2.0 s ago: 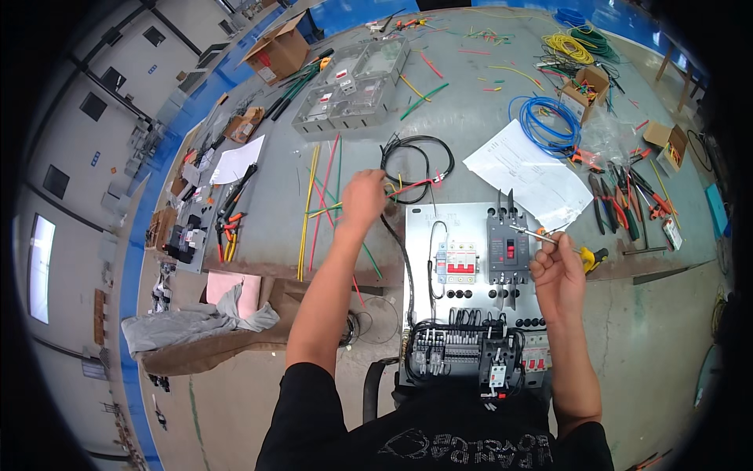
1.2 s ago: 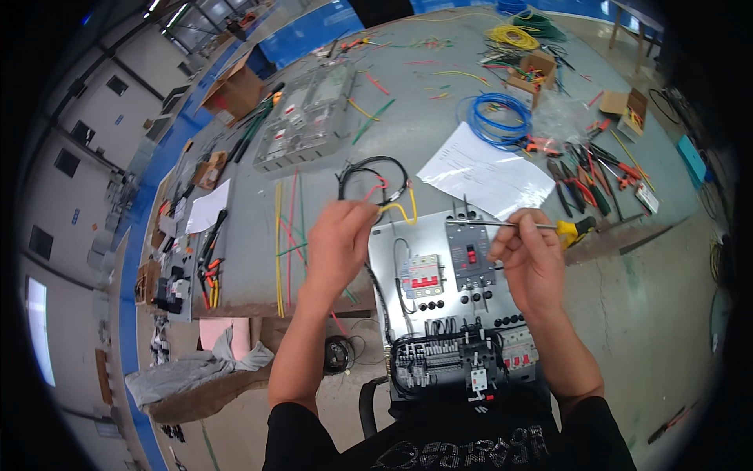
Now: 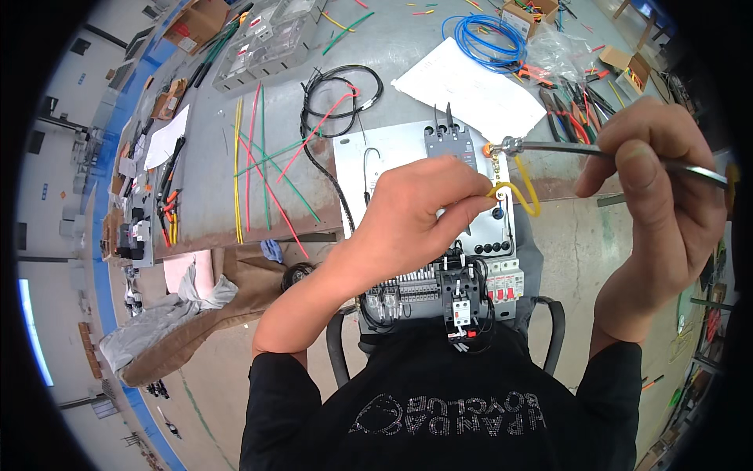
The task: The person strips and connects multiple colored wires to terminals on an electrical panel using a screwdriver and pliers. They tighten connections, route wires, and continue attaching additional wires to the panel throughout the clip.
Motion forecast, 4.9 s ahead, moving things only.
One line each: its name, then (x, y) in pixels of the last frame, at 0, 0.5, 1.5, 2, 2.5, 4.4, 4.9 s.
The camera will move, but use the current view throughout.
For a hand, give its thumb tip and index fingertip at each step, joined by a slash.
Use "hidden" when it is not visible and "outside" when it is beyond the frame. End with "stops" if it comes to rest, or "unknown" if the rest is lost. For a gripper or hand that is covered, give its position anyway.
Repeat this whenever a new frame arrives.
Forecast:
yellow and black T-handle hex wrench: (713, 177) (685, 198) (500, 245) (488, 232) (486, 228) (456, 196) (465, 207)
bent yellow wire: (504, 185) (492, 193) (453, 227) (452, 225) (455, 217) (448, 225) (444, 227)
silver terminal bolt: (506, 146) (481, 165) (441, 211) hidden hidden hidden hidden
left hand: (479, 203)/(482, 190) (470, 209)/(474, 199) (444, 234)/(444, 230) (455, 239)/(442, 235) (454, 235)/(446, 228) (448, 207)/(450, 195) (451, 212)/(456, 197)
right hand: (638, 156)/(608, 140) (578, 178)/(568, 165) (463, 232)/(463, 225) (457, 224)/(456, 220) (456, 221)/(455, 215) (441, 208)/(442, 195) (506, 219)/(475, 172)

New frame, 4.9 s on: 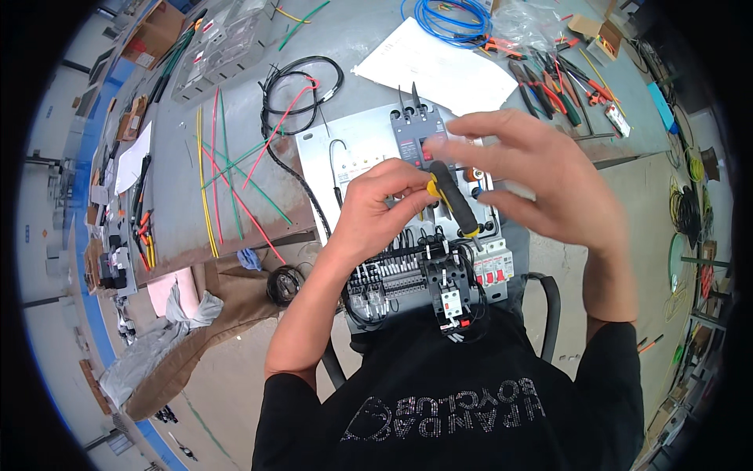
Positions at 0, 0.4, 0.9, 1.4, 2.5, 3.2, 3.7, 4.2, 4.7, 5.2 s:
yellow and black T-handle hex wrench: (442, 191) (438, 207) (434, 194) (426, 189) (422, 203) (419, 191) (417, 201) (422, 228) (414, 205) (421, 197)
left hand: (428, 197)/(431, 181) (427, 205)/(435, 189) (428, 202)/(434, 186) (422, 200)/(430, 184) (422, 224)/(414, 224) (424, 218)/(418, 222) (424, 222)/(418, 224) (427, 218)/(419, 218) (436, 228)/(426, 221) (423, 221)/(423, 218)
right hand: (489, 199)/(450, 151) (418, 190)/(410, 156) (438, 176)/(443, 144) (457, 185)/(470, 147) (458, 224)/(416, 188) (432, 224)/(391, 176) (432, 232)/(427, 169) (443, 242)/(428, 200) (413, 227)/(416, 179) (418, 218)/(417, 174)

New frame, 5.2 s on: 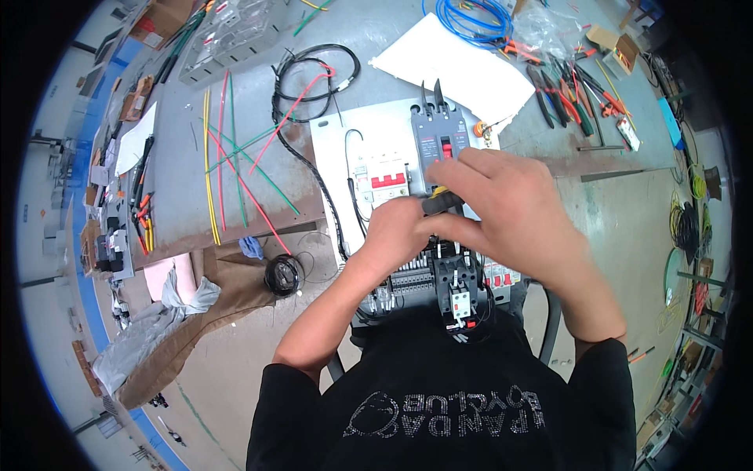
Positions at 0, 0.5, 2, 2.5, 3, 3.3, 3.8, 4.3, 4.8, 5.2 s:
yellow and black T-handle hex wrench: (440, 200) hidden (289, 375) (297, 370) (359, 285) (537, 188) (479, 187) (462, 215) (453, 189) (482, 215)
left hand: (432, 220)/(431, 217) (549, 197)/(554, 203) (566, 240)/(558, 249) (559, 245)/(556, 258) (537, 278)/(528, 288) (427, 215)/(429, 210) (462, 195)/(472, 182) (450, 206)/(461, 195) (440, 187)/(458, 180) (455, 217)/(464, 189)

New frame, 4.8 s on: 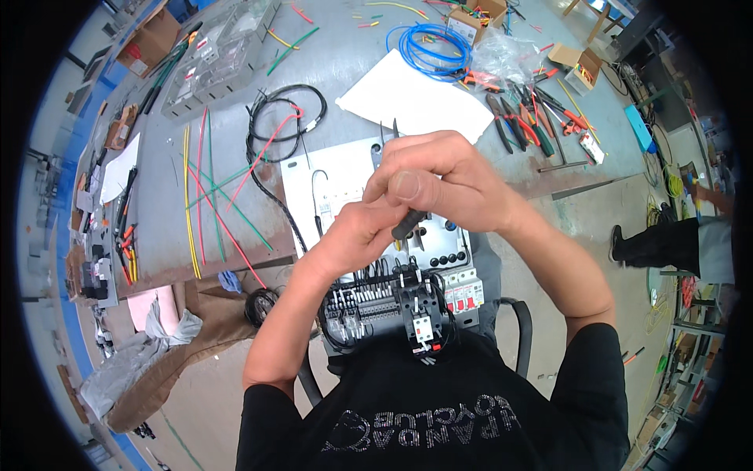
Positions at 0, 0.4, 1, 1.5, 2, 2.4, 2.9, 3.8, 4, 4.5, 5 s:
yellow and black T-handle hex wrench: (407, 221) (437, 244) (406, 221) (365, 233) (392, 237) (407, 206) (411, 232) (411, 213) (410, 217) (440, 208) (447, 206)
left hand: (400, 220)/(417, 212) (416, 247)/(424, 220) (402, 228)/(405, 214) (412, 232)/(420, 217) (417, 229)/(412, 219) (420, 223)/(417, 213) (401, 234)/(406, 223) (413, 227)/(403, 175) (404, 230)/(394, 171) (406, 220)/(396, 161) (406, 217)/(397, 163)
right hand: (391, 191)/(380, 202) (342, 226)/(334, 224) (396, 343)/(415, 306) (371, 278)/(389, 231) (464, 202)/(477, 189) (407, 236)/(421, 213) (407, 243)/(413, 217) (410, 231)/(417, 218) (402, 227)/(415, 215) (422, 225)/(426, 210) (414, 217)/(427, 210)

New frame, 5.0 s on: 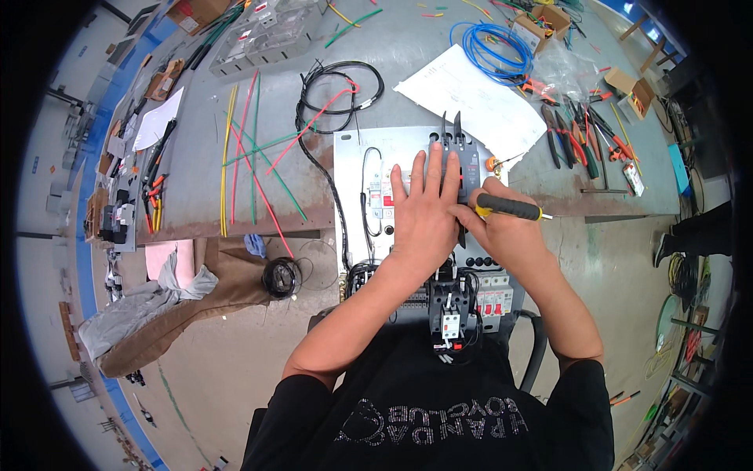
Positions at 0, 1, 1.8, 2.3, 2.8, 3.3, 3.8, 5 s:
yellow and black T-handle hex wrench: (494, 207) (517, 208) (479, 203) (456, 209) (470, 223) (463, 208) (482, 203) (485, 219)
right hand: (460, 213)/(474, 207) (477, 216)/(478, 210) (458, 210)/(463, 200) (460, 220)/(459, 212) (456, 227)/(460, 216) (453, 214)/(465, 205) (454, 220)/(467, 214) (467, 230)/(466, 221)

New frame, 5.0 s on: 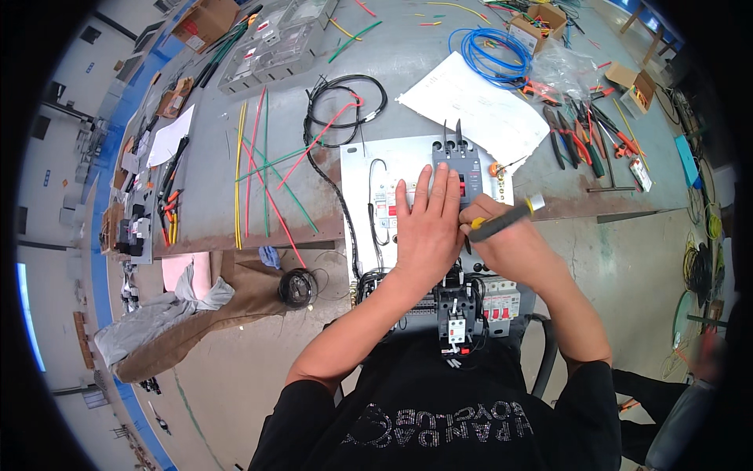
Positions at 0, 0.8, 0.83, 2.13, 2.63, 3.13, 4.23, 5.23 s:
yellow and black T-handle hex wrench: (487, 224) (485, 212) (487, 211) (543, 216) (547, 223) (560, 209) (646, 316) (661, 386)
bent green wire: (284, 158) (284, 158) (284, 158) (284, 158) (303, 149) (330, 129) (493, 267) (546, 302)
silver terminal bolt: hidden hidden hidden (510, 218) (506, 218) (490, 202) (532, 260) (585, 312)
left hand: (454, 226)/(450, 173) (454, 223)/(447, 173) (455, 224)/(447, 174) (373, 159)/(366, 147) (295, 153)/(295, 149) (312, 142)/(312, 133) (455, 264)/(474, 248) (526, 301)/(535, 286)
right hand: (470, 235)/(468, 226) (458, 227)/(468, 221) (458, 227)/(468, 221) (549, 208)/(536, 213) (546, 211)/(533, 216) (556, 198)/(537, 201) (608, 295)/(590, 288) (634, 379)/(632, 354)

